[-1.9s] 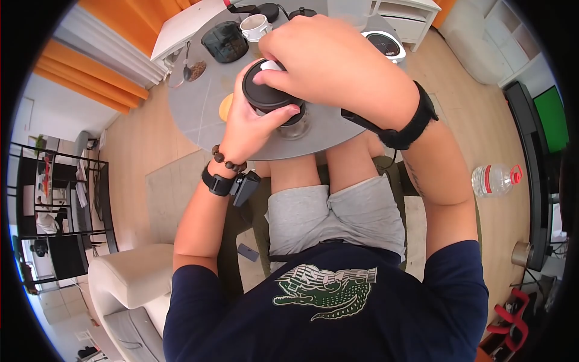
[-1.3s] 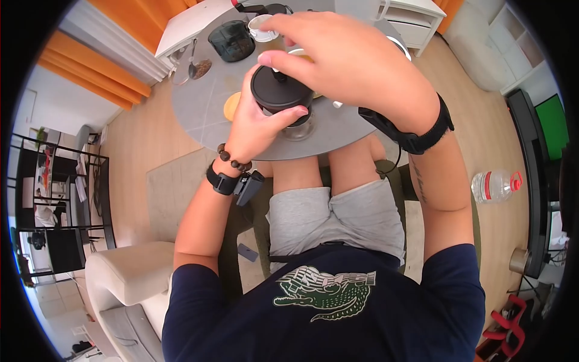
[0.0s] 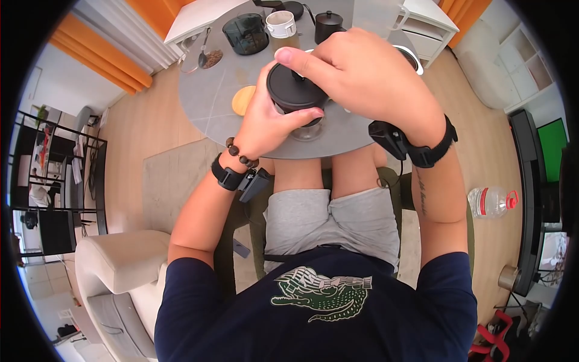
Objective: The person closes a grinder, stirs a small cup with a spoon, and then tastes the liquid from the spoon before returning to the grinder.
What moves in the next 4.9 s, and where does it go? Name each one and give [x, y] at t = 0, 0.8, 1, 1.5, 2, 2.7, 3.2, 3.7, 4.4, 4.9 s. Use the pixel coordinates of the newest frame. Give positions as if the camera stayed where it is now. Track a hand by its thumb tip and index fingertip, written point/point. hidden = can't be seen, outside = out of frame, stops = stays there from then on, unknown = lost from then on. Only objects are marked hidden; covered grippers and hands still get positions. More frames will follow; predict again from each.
black manual coffee grinder with glass base: [299, 95] [296, 93] [297, 95] [286, 101] [280, 95] [278, 91] [276, 92] [279, 94] [283, 90] [285, 91]
left hand: [321, 114]/[293, 60] [323, 115]/[285, 56] [312, 117]/[278, 48] [298, 124]/[259, 40] [309, 113]/[273, 49] [309, 89]/[263, 51] unknown
right hand: [289, 49]/[330, 66] [297, 69]/[322, 67] [293, 76]/[317, 66] [291, 83]/[303, 66] [278, 77]/[300, 66] [272, 66]/[305, 72] [273, 65]/[306, 73] [273, 67]/[305, 77] [286, 67]/[288, 52] [294, 63]/[282, 59]

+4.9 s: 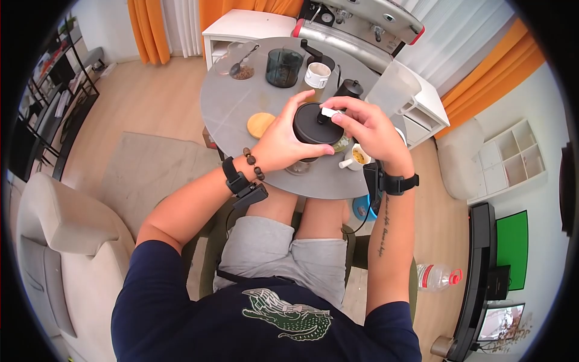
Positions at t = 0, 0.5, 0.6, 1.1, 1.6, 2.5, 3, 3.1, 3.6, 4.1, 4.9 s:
left hand: [330, 154]/[313, 91] [331, 153]/[314, 95] [331, 153]/[315, 96] [330, 152]/[317, 98] [332, 153]/[317, 100] [311, 159]/[318, 96] [317, 160]/[317, 95] [319, 160]/[317, 95] [324, 157]/[318, 88] [326, 154]/[323, 100] [329, 154]/[323, 102]
right hand: [334, 116]/[325, 108] [332, 112]/[321, 101] [328, 119]/[322, 100] [319, 121]/[333, 110] [322, 116]/[324, 104] [322, 119]/[325, 109] [327, 118]/[326, 110] [327, 117]/[326, 110] [330, 114]/[326, 108] [328, 116]/[327, 109] [327, 119]/[334, 110]

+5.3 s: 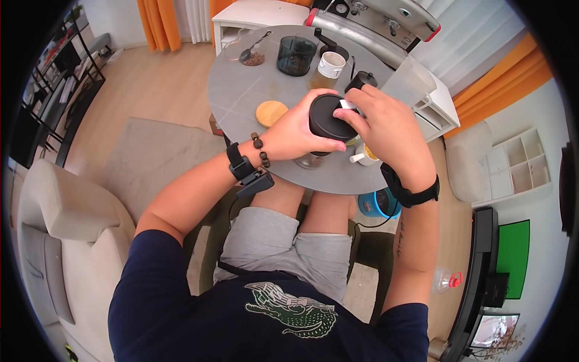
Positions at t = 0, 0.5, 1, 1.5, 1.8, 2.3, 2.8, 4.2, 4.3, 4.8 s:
left hand: [340, 149]/[339, 95] [344, 150]/[337, 94] [347, 146]/[332, 94] [350, 147]/[325, 89] [340, 149]/[327, 76] [335, 157]/[337, 88] [341, 154]/[340, 100] [346, 150]/[336, 89] stops
right hand: [340, 112]/[352, 105] [338, 112]/[356, 109] [337, 109]/[357, 116] [335, 108]/[353, 117] [344, 115]/[357, 119] [342, 119]/[343, 111] [342, 116]/[357, 117] [348, 120]/[348, 108] [351, 120]/[346, 107] [356, 115]/[354, 95]

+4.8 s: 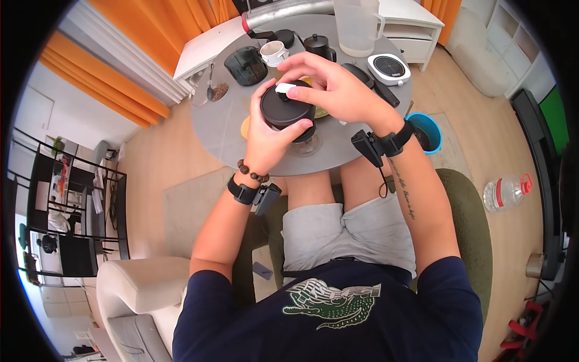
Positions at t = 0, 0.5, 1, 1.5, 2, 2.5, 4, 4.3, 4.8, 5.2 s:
left hand: [309, 122]/[274, 81] [310, 122]/[275, 83] [312, 123]/[274, 83] [310, 123]/[271, 85] [305, 120]/[261, 75] [294, 136]/[267, 76] [316, 129]/[267, 83] [302, 132]/[267, 77] [309, 132]/[278, 84] [313, 128]/[279, 87]
right hand: [290, 92]/[281, 75] [292, 82]/[275, 72] [295, 86]/[299, 73] [286, 97]/[282, 82] [283, 92]/[276, 77] [281, 99]/[264, 86] [276, 98]/[267, 77] [285, 97]/[264, 77] [278, 101]/[259, 79] [281, 99]/[270, 75]

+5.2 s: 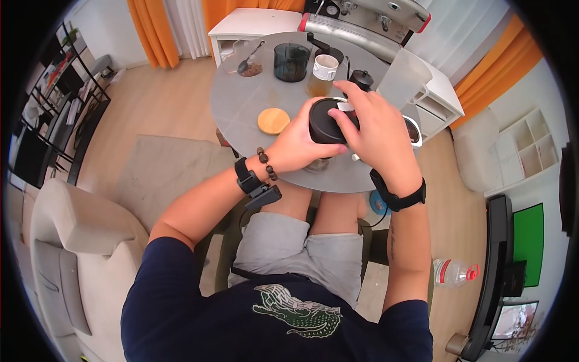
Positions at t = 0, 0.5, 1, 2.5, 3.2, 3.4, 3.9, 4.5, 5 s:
black manual coffee grinder with glass base: [328, 131] [331, 131] [329, 135] [339, 136] [340, 142] [340, 138] [335, 136] stops
right hand: [338, 113]/[342, 88] [339, 113]/[334, 94] [339, 109]/[345, 100] [358, 113]/[342, 86] [361, 118]/[339, 98] [359, 116]/[344, 99] [399, 104]/[392, 87] [398, 107]/[402, 104] [408, 114]/[408, 108]

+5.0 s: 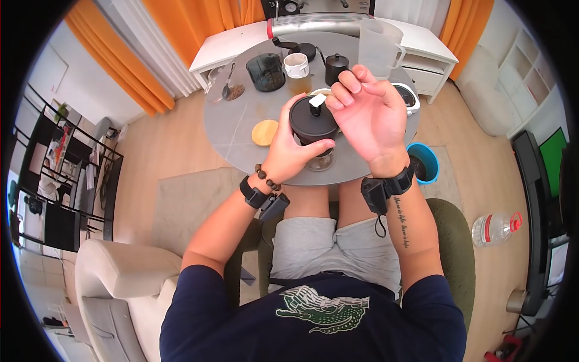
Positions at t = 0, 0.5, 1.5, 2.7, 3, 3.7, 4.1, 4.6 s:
left hand: [331, 145]/[304, 94] [333, 145]/[305, 95] [330, 143]/[304, 95] [335, 147]/[301, 96] [326, 148]/[304, 92] [326, 145]/[309, 107] [325, 144]/[310, 111] [327, 143]/[306, 104]
right hand: [368, 82]/[366, 77] [370, 86]/[367, 82] [302, 112]/[313, 100] [306, 107]/[285, 85] [307, 111]/[277, 98] [279, 106]/[272, 103] [283, 104]/[278, 97] [289, 94]/[308, 86]

